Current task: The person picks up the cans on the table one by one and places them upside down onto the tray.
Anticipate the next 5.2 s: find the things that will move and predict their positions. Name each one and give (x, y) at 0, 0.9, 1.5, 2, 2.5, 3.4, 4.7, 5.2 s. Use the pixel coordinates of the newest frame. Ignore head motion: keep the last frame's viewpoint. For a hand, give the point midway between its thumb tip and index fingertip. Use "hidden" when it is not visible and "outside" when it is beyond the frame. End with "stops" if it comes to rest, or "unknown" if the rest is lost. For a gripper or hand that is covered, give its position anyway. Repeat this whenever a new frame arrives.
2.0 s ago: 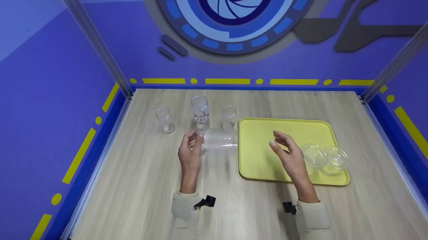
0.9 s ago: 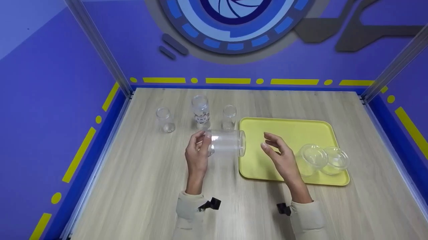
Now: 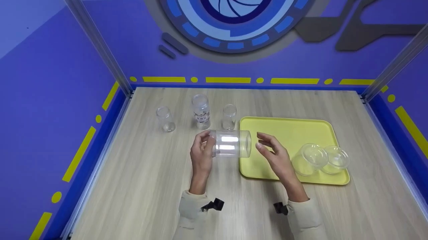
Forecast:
wide clear plastic can: (231, 144) (234, 145) (235, 145) (237, 145) (238, 145) (238, 145) (247, 140) (253, 137)
left hand: (214, 136) (217, 136) (218, 137) (219, 137) (220, 137) (220, 137) (206, 134) (200, 133)
right hand: (259, 142) (255, 142) (254, 142) (255, 140) (255, 140) (255, 141) (265, 135) (272, 132)

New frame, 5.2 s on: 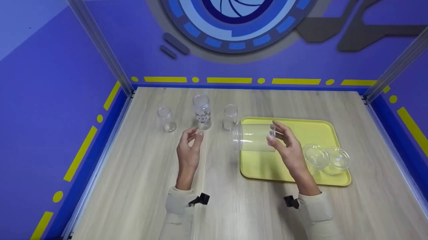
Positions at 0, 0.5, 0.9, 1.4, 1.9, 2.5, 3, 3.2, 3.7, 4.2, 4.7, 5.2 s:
wide clear plastic can: (254, 137) (260, 136) (263, 134) (267, 132) (272, 131) (278, 128) (283, 125) (284, 124) (288, 122) (292, 120) (298, 118) (303, 117)
left hand: (201, 133) (195, 132) (191, 130) (188, 128) (184, 126) (179, 122) (177, 120) (176, 119) (174, 116) (172, 114) (170, 112) (170, 110)
right hand: (273, 132) (278, 130) (282, 127) (286, 125) (291, 122) (296, 118) (300, 115) (302, 115) (304, 113) (307, 110) (311, 107) (314, 106)

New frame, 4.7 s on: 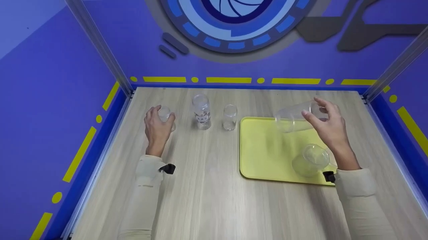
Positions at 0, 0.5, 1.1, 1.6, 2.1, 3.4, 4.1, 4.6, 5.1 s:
wide clear plastic can: (298, 118) (303, 117) (306, 118) (308, 117) (310, 119) (318, 123) (323, 125) (326, 127) (328, 128)
right hand: (311, 107) (314, 106) (314, 106) (316, 105) (318, 107) (321, 110) (324, 113) (326, 114) (328, 117)

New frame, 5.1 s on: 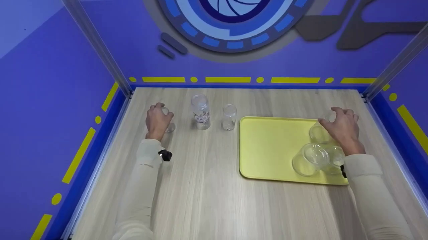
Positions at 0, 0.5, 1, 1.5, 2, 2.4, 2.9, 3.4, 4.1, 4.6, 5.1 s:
left hand: (170, 111) (170, 112) (170, 111) (169, 109) (170, 107) (168, 105) (164, 106) (160, 106) (155, 109) (156, 110) (157, 112)

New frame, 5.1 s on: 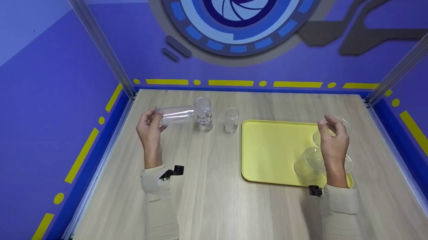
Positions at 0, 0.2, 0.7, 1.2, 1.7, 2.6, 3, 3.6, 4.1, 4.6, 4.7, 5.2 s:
slim clear plastic can: (175, 115) (177, 115) (180, 117) (185, 119) (189, 121) (198, 125) (202, 126) (209, 127) (215, 128) (221, 129) (222, 129) (228, 129)
left hand: (161, 113) (163, 113) (166, 114) (171, 117) (175, 119) (184, 123) (187, 124) (193, 123) (200, 124) (206, 125) (207, 125) (213, 125)
right hand: (326, 120) (325, 121) (323, 123) (322, 124) (318, 126) (307, 128) (302, 127) (298, 126) (293, 126) (285, 126) (285, 126) (279, 126)

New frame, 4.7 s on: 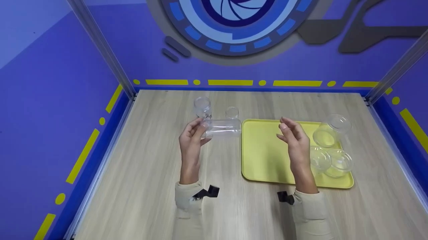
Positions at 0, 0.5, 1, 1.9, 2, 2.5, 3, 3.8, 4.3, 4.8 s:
slim clear plastic can: (221, 129) (227, 129) (232, 130) (236, 132) (237, 133) stops
left hand: (207, 125) (212, 125) (217, 125) (221, 127) stops
right hand: (284, 125) (278, 125) (272, 125) (264, 127) (264, 127) (262, 127) (260, 128) (257, 129) stops

